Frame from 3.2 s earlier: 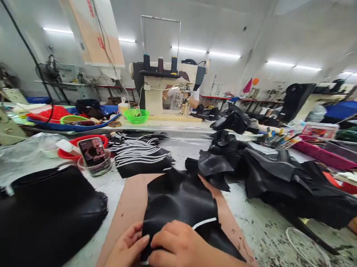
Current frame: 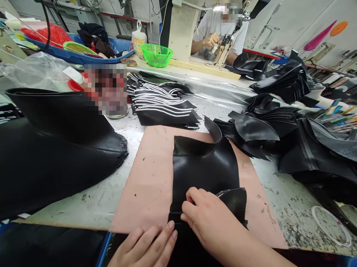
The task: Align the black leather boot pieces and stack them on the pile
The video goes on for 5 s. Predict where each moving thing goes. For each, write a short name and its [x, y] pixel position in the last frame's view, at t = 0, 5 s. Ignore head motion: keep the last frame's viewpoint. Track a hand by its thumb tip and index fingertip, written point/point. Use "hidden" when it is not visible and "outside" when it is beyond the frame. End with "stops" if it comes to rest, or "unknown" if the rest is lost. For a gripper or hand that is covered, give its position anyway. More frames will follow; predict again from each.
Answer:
large black leather boot panel: [204, 169] [220, 66]
joined black leather heel piece: [223, 215] [235, 87]
right hand: [186, 212]/[189, 220] outside

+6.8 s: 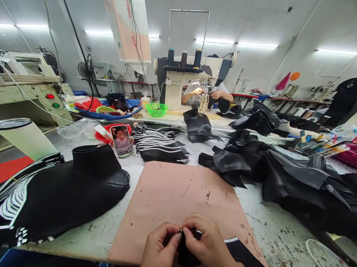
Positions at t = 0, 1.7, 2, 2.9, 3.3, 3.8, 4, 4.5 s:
black leather strip with taped edge: [223, 254] hidden [187, 243] [182, 244] [184, 243] [188, 245] [191, 245] [200, 243]
curved black leather heel piece: [230, 162] [224, 160] [198, 213] [189, 223] [192, 230] [192, 218] [194, 215] [197, 211]
right hand: [187, 230]/[180, 237] [213, 148]/[212, 148] [174, 207]/[174, 212] [164, 219]/[169, 221] [166, 220]/[171, 219] [212, 207]/[198, 214] [202, 213]/[201, 197] [206, 208]/[201, 193]

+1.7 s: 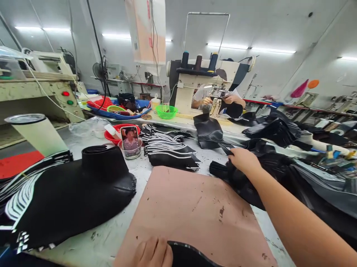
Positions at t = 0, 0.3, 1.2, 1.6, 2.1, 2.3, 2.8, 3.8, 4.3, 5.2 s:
curved black leather heel piece: [245, 172] [219, 237] [206, 246] [209, 255] [209, 239] [210, 235] [212, 229] [212, 228] [210, 232] [233, 248]
large black leather boot panel: [84, 193] [84, 193] [84, 193] [84, 193] [84, 193] [84, 193] [84, 193] [84, 193] [84, 193] [105, 161]
right hand: [230, 156]/[229, 156] [187, 223]/[188, 229] [174, 234]/[180, 237] [176, 235]/[182, 234] [234, 230]/[213, 232] [220, 234]/[215, 212] [222, 227]/[215, 207] [248, 256]/[246, 245] outside [210, 244]/[208, 246]

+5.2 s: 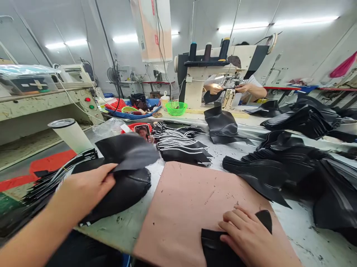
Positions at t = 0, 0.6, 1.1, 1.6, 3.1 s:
black leather strip with taped edge: [220, 258] [226, 264] hidden hidden outside
curved black leather heel piece: [245, 239] [252, 250] stops
large black leather boot panel: [123, 156] [209, 199] [210, 196] [208, 199] [215, 190]
left hand: [118, 173]/[117, 166] [160, 212]/[166, 212] [172, 217]/[171, 206] [174, 227]/[171, 216] [183, 215]/[184, 220]
right hand: [222, 233]/[220, 235] [238, 181]/[250, 160] [174, 223]/[175, 231] [175, 234]/[174, 241] [219, 240]/[218, 232]

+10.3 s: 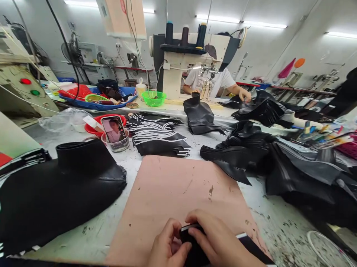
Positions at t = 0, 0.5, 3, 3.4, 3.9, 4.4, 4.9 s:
black leather strip with taped edge: [218, 246] [229, 240] [195, 245] [189, 246] stops
curved black leather heel piece: [230, 160] [230, 160] [224, 194] [195, 227] [196, 228] [201, 230] [206, 228]
left hand: [191, 240]/[185, 239] [188, 239]/[196, 239] [171, 259]/[167, 238] [173, 261]/[168, 238] [173, 264]/[169, 237] outside/[171, 235] outside/[177, 222]
right hand: [194, 229]/[186, 224] [192, 232]/[189, 239] [196, 182]/[200, 183] [168, 217]/[174, 221] [168, 215]/[173, 221] [175, 217]/[176, 210] [210, 200]/[206, 208]

